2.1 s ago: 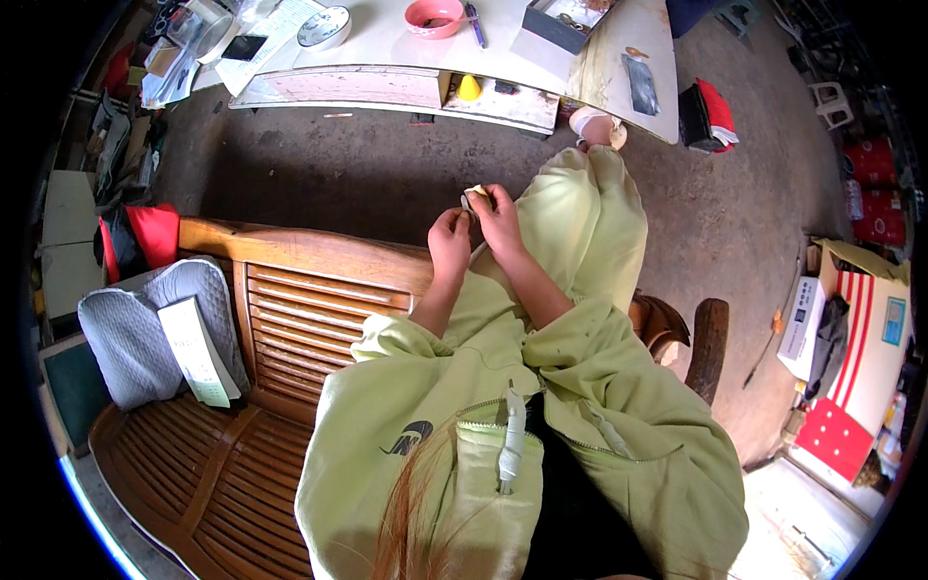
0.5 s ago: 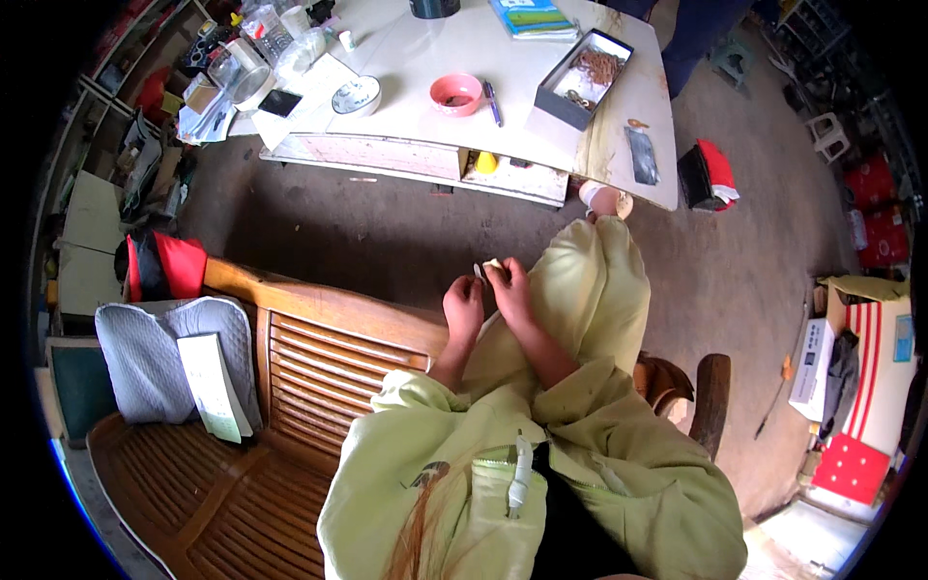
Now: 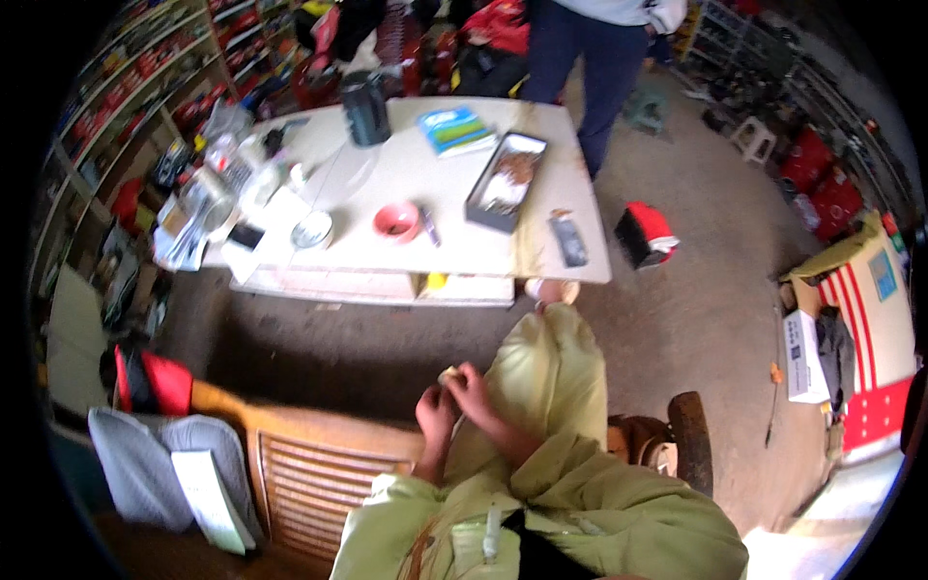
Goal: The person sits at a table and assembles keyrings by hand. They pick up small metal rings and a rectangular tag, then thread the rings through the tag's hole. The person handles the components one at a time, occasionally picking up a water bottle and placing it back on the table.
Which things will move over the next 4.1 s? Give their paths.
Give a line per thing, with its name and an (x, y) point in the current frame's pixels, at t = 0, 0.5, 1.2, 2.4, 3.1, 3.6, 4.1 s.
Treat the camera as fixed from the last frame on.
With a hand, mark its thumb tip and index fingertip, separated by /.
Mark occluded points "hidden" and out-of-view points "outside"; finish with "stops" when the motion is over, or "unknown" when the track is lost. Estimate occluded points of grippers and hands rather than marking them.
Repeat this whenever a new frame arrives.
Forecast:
small folded yellowish pad: (450, 374) (454, 369) (453, 367) (466, 361) stops
small metal piece with ring end: (445, 386) (449, 382) (453, 382) (465, 381) (463, 384) (448, 381) (457, 380)
left hand: (445, 390)/(446, 391) (450, 389)/(453, 391) (452, 391)/(453, 392) (456, 394)/(463, 392) (290, 279)/(311, 280) (291, 248)/(318, 243) (334, 272)/(349, 279)
right hand: (447, 375)/(456, 374) (447, 370)/(457, 370) (449, 370)/(457, 371) (464, 361)/(461, 364) stops

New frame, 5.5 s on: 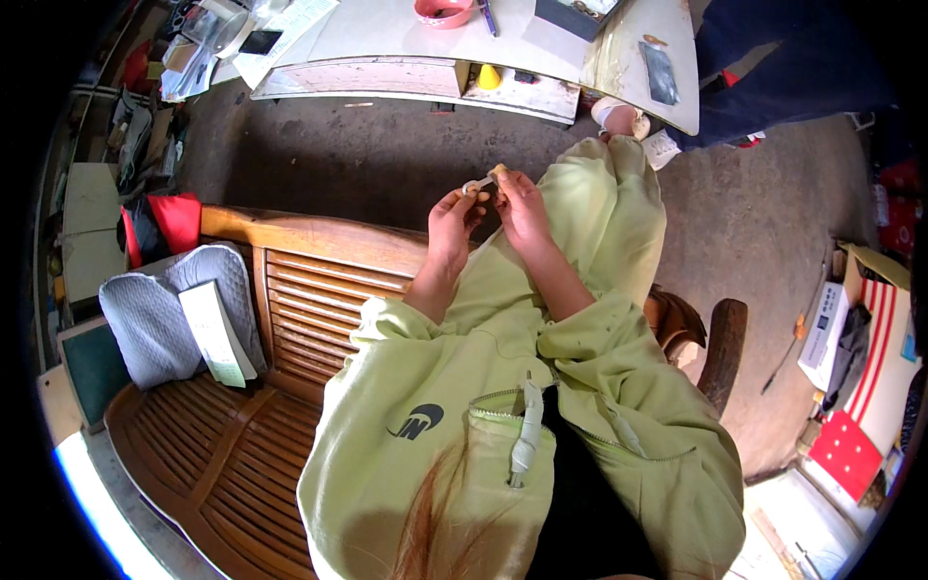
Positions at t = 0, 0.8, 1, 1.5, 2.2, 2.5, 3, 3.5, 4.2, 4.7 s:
small folded yellowish pad: (497, 173) (481, 192) (494, 182) (487, 185) (493, 183) stops
small metal piece with ring end: (477, 184) (469, 202) (482, 197) (476, 198) (480, 198) (482, 196) (489, 195) (489, 199) stops
left hand: (471, 194)/(477, 192) (471, 202)/(476, 208) (478, 202)/(483, 207) (473, 203)/(478, 208) (477, 203)/(481, 208) (477, 203)/(482, 208) (484, 202)/(489, 208) (485, 206)/(490, 213) (488, 212)/(495, 218) (489, 214)/(497, 217)
right hand: (504, 174)/(505, 181) (473, 196)/(492, 192) (486, 184)/(505, 186) (480, 189)/(498, 188) (485, 186)/(504, 187) (488, 183)/(507, 185) (498, 176)/(507, 179) stops

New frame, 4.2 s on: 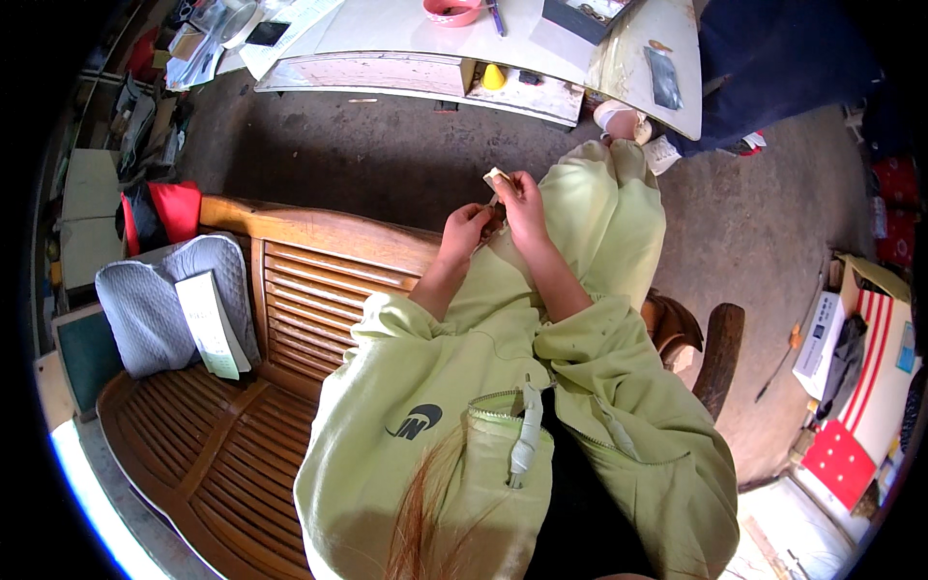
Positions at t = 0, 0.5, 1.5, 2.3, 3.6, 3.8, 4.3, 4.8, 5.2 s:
right hand: (497, 177)/(503, 185) (498, 177)/(503, 184) (495, 178)/(503, 186) (494, 181)/(508, 184) (482, 186)/(496, 188) stops

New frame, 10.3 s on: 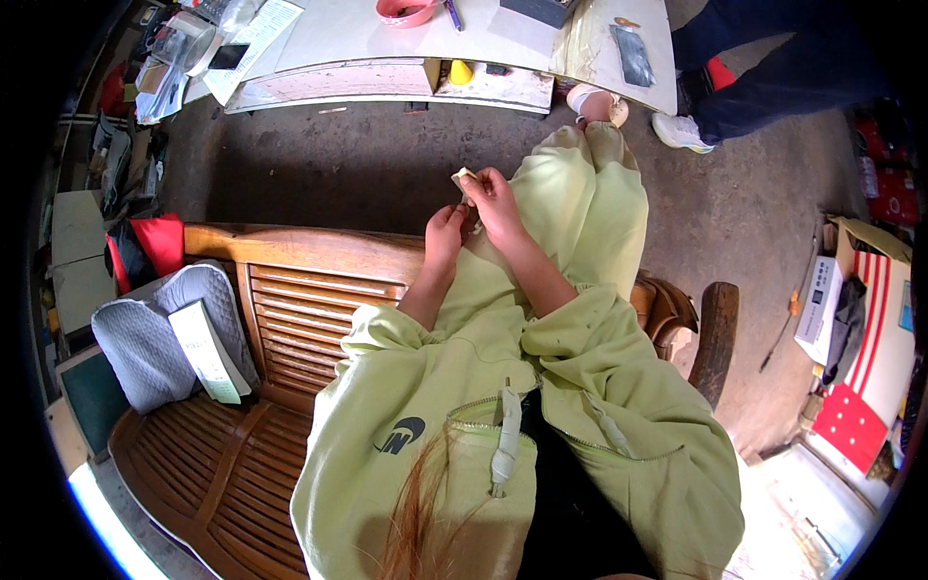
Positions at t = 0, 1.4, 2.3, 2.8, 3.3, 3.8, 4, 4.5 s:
small metal piece with ring end: (463, 200) (447, 197) (457, 187) (454, 196) (447, 194) (453, 197) (443, 201) (451, 199)
left hand: (461, 208)/(471, 211) (447, 199)/(455, 208) (454, 195)/(464, 207) (449, 205)/(453, 208) (443, 196)/(447, 207) (448, 206)/(452, 214) stops
right hand: (463, 178)/(471, 184) (455, 188)/(471, 188) (482, 170)/(486, 179) (458, 182)/(468, 186) (456, 180)/(467, 183) (452, 186)/(466, 189) (447, 193)/(463, 193) (450, 185)/(466, 187)

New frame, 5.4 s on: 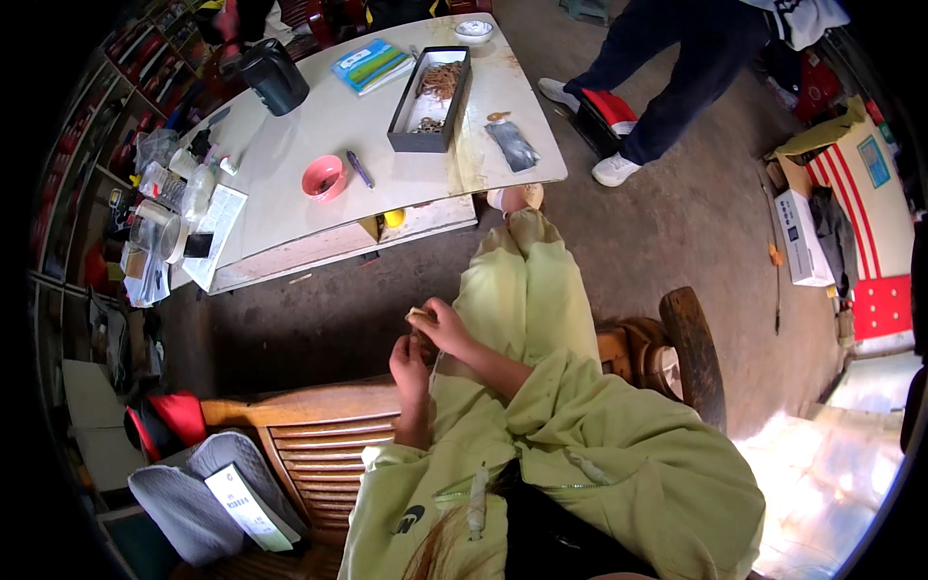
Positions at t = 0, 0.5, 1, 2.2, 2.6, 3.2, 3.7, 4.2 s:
white and green booklet: (251, 509) (251, 509) (251, 509) (242, 513) (230, 482) (421, 40) (433, 92) (426, 99)
left hand: (412, 337)/(420, 343) (415, 337)/(421, 343) (419, 332)/(420, 334) (270, 523)/(268, 523) (225, 491)/(220, 491) (361, 44)/(352, 43) (410, 130)/(412, 109) (228, 266)/(220, 257)

